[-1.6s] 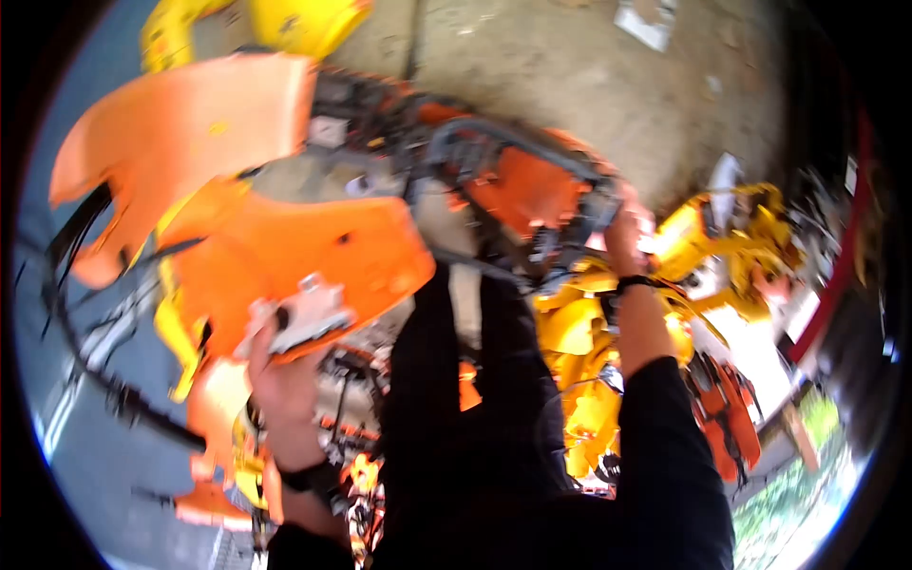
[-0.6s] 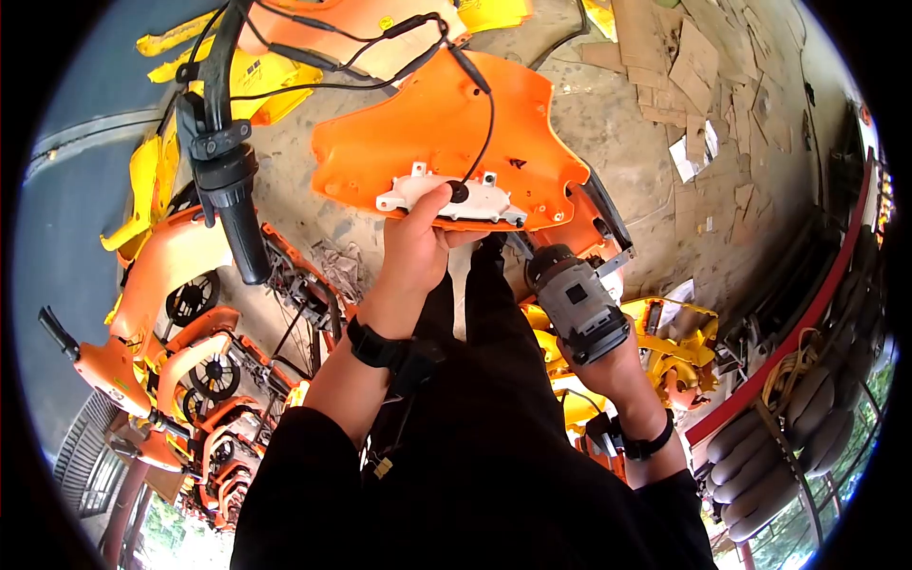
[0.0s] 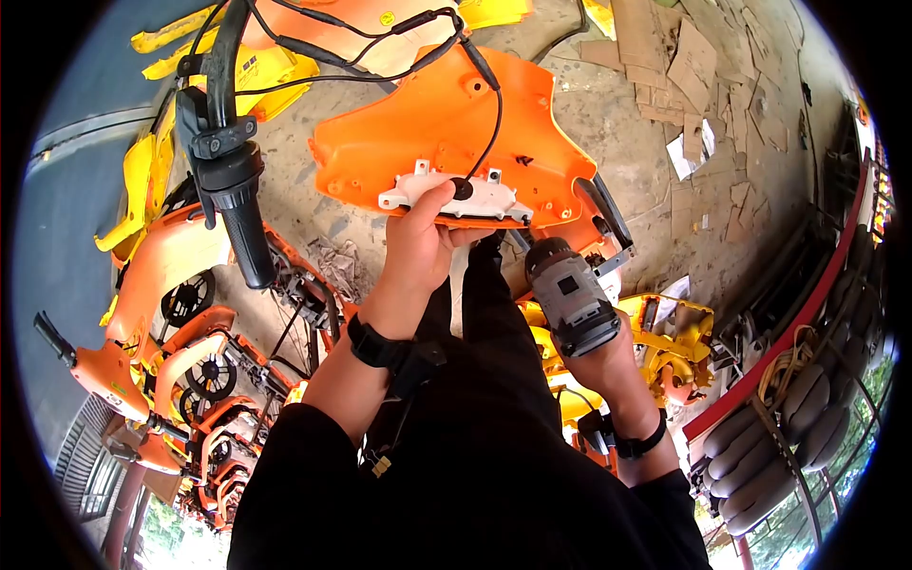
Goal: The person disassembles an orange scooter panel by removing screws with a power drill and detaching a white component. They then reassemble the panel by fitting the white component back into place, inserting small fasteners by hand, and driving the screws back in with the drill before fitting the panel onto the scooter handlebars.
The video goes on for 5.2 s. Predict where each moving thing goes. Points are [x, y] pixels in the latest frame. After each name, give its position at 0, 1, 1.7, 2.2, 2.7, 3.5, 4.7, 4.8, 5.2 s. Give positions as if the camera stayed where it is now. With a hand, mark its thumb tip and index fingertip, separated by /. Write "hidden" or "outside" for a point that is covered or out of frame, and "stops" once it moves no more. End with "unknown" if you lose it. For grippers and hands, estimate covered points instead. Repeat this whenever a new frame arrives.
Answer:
orange scooter panel with white wired module: [453, 142] [451, 140] [452, 145] [485, 156] [440, 136] [429, 161] [355, 179] [352, 179] [320, 179]
gray cordless power drill: [571, 296] [548, 284] [541, 298] [572, 311] [618, 340] [604, 276] hidden hidden hidden
left hand: [448, 185]/[468, 174] [441, 182]/[461, 164] [448, 182]/[458, 171] [475, 190]/[485, 179] [407, 165]/[423, 166] [396, 183]/[417, 171] [325, 196]/[338, 183] [321, 193]/[332, 180] [304, 182]/[311, 178]
right hand: [552, 332]/[558, 303] [543, 314]/[563, 286] [587, 307]/[581, 260] [603, 326]/[605, 280] [633, 328]/[645, 294] [597, 296]/[616, 284] [445, 254]/[449, 259] [439, 214]/[443, 214] [439, 150]/[441, 151]

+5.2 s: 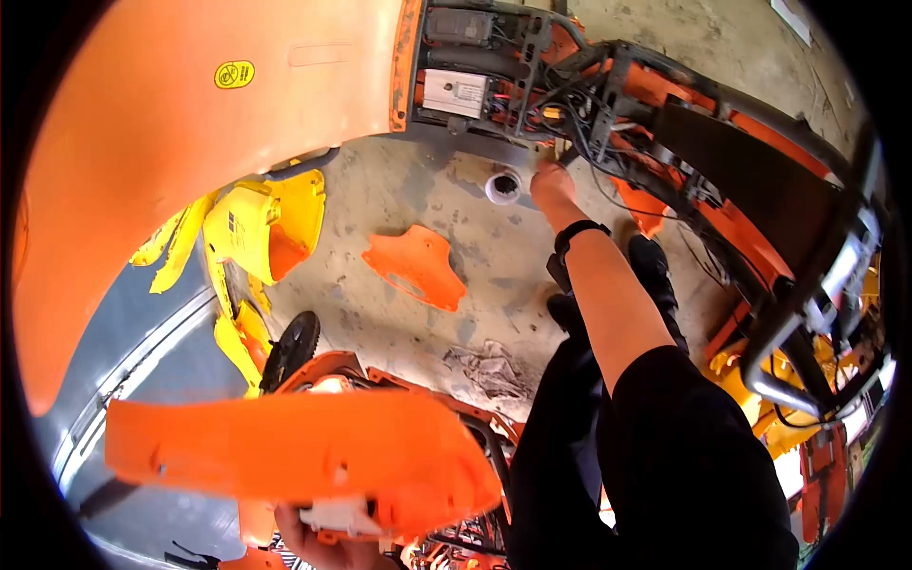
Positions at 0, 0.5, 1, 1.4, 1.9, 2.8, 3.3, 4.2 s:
orange scooter panel with white wired module: [306, 456] [300, 433] [328, 404] [307, 538] outside outside outside outside
left hand: [271, 501]/[290, 463] [306, 479]/[285, 450] [302, 473]/[308, 425] outside/[321, 548] outside outside outside outside
right hand: [538, 178]/[542, 175] [531, 154]/[536, 152] [539, 221]/[543, 224] unknown

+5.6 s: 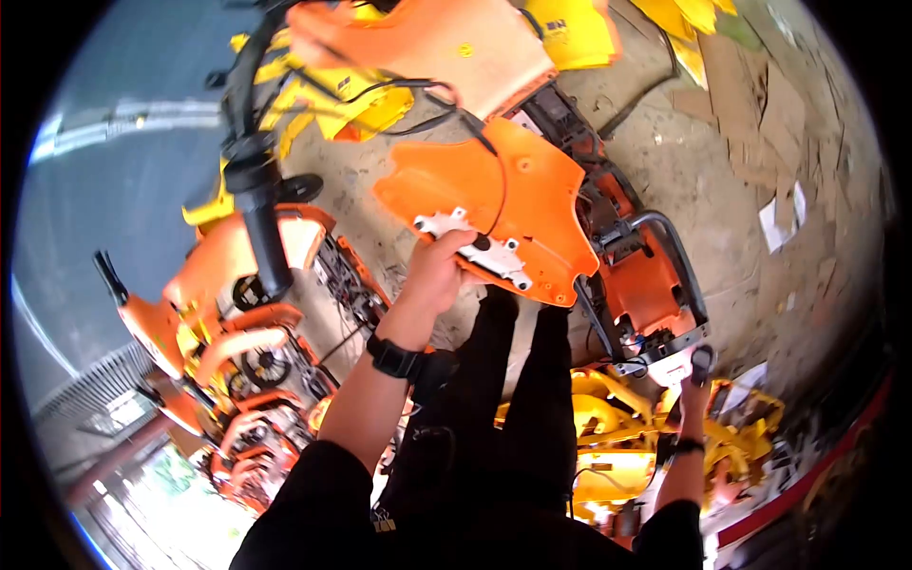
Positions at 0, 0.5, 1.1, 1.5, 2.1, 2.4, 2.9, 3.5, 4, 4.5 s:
orange scooter panel with white wired module: [492, 208] [487, 212] [459, 201] [474, 196] [503, 189] [513, 189] [516, 185] [506, 180] [497, 205] [499, 206]
gray cordless power drill: [701, 363] [632, 359] [473, 272] [469, 261] [463, 253] [479, 249] [488, 250] [493, 271] [675, 276] [690, 380]
left hand: [470, 231]/[477, 221] [473, 236]/[484, 225] [464, 232]/[450, 205] [474, 228]/[456, 202] [483, 216]/[483, 201] [493, 216]/[491, 200] [501, 218]/[498, 196] [493, 216]/[492, 199] [476, 223]/[486, 219] [455, 227]/[470, 222]
right hand: [687, 379]/[698, 374] [596, 390]/[597, 374] [464, 324]/[467, 290] [459, 313]/[461, 280] [462, 299]/[459, 267] [474, 290]/[481, 267] [494, 281]/[497, 245] [519, 252]/[487, 206] [635, 298]/[651, 280] [675, 394]/[698, 394]

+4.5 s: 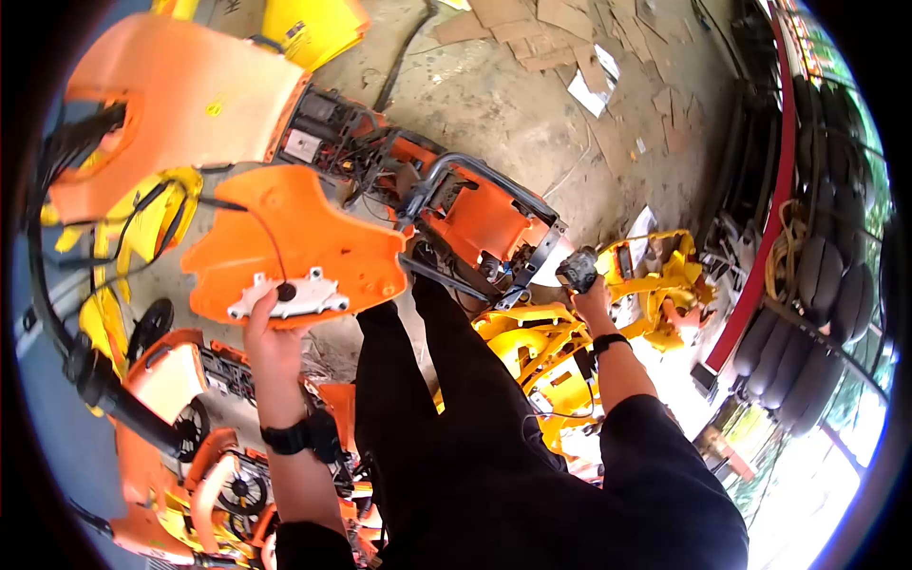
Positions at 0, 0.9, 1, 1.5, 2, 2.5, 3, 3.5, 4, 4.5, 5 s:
orange scooter panel with white wired module: [292, 249] [298, 238] [305, 237] [280, 258] [267, 258] [261, 257] [261, 251] [262, 248] [264, 247] [267, 252] [277, 240]
gray cordless power drill: [579, 271] hidden hidden hidden hidden hidden hidden hidden hidden hidden [604, 267]
small dark screw: hidden hidden hidden hidden [325, 274] [253, 283] [259, 279] [266, 275] [265, 273] [264, 271] hidden
left hand: [267, 294]/[278, 280] [288, 282]/[289, 267] [300, 285]/[302, 290] [288, 292]/[290, 277] [275, 294]/[280, 278] [274, 294]/[278, 277] [275, 291]/[282, 268] [284, 289]/[285, 269] [287, 292]/[283, 272] [278, 286]/[285, 264] [260, 281]/[271, 270]
right hand: [572, 291]/[594, 278] [569, 228]/[571, 214] [480, 248]/[472, 227] [356, 262]/[348, 258] [339, 277]/[324, 270] [260, 277]/[248, 268] [263, 270]/[252, 259] [273, 267]/[265, 263] [269, 266]/[265, 259] [258, 269]/[253, 259] [599, 281]/[611, 270]

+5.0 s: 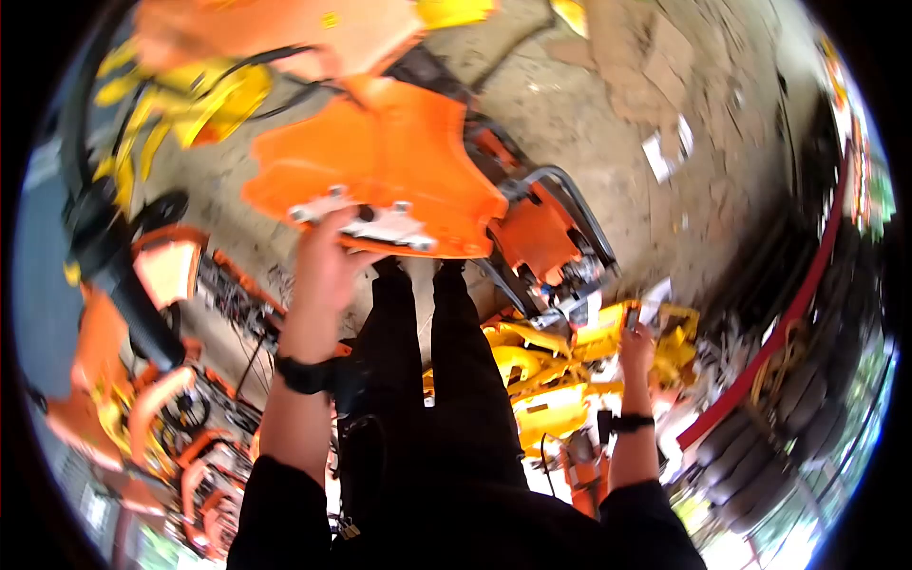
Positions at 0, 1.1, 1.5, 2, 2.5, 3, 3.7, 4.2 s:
orange scooter panel with white wired module: [378, 174] [379, 172] [348, 173] [354, 166] [364, 160] stops
gray cordless power drill: [631, 319] [658, 320] [416, 223] [390, 222] [398, 214] [407, 212] [405, 225] [401, 227]
left hand: [344, 207]/[355, 201] [368, 209]/[376, 195] [359, 222]/[359, 204] [354, 215]/[361, 205] [370, 224]/[368, 201] [375, 212]/[370, 192] [378, 217]/[368, 196] [369, 219]/[351, 191]
right hand: [624, 330]/[636, 324] [612, 344]/[614, 333] [412, 275]/[409, 242] [387, 270]/[385, 231] [393, 262]/[398, 232] [401, 264]/[410, 230] [411, 272]/[414, 248] [409, 267]/[414, 238]

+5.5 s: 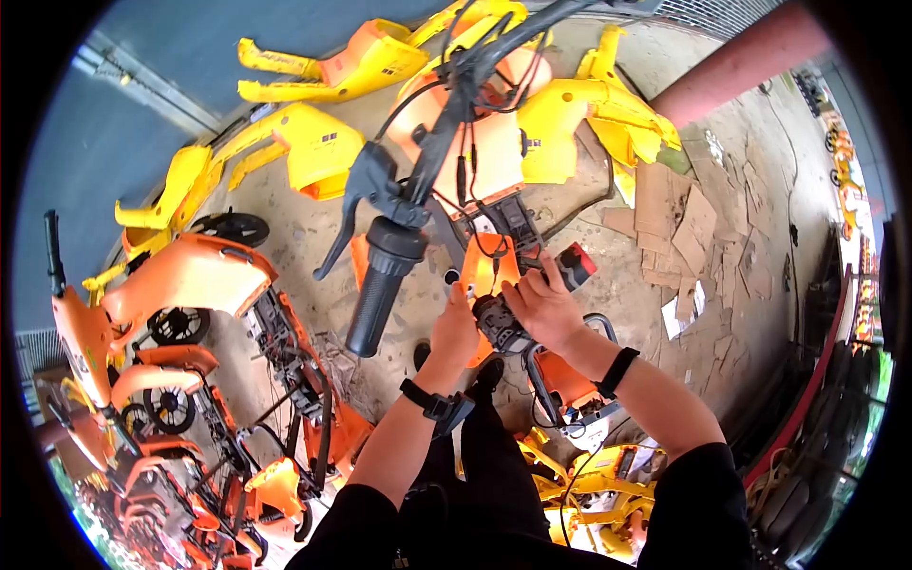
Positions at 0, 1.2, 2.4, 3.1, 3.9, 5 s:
orange scooter panel with white wired module: [487, 282] [461, 267] [484, 250] [482, 258] [505, 293] [575, 192]
gray cordless power drill: [510, 319] [544, 333] [608, 428] [614, 393] stops
left hand: [468, 315]/[456, 282] [452, 284]/[447, 282] [467, 269]/[476, 273] [468, 276]/[475, 276] [475, 312]/[486, 315] [390, 273]/[425, 242]
right hand: [526, 302]/[513, 284] [567, 329]/[552, 310] [614, 439]/[627, 420] [610, 414]/[639, 393] [635, 430]/[668, 412] [649, 194]/[638, 185]

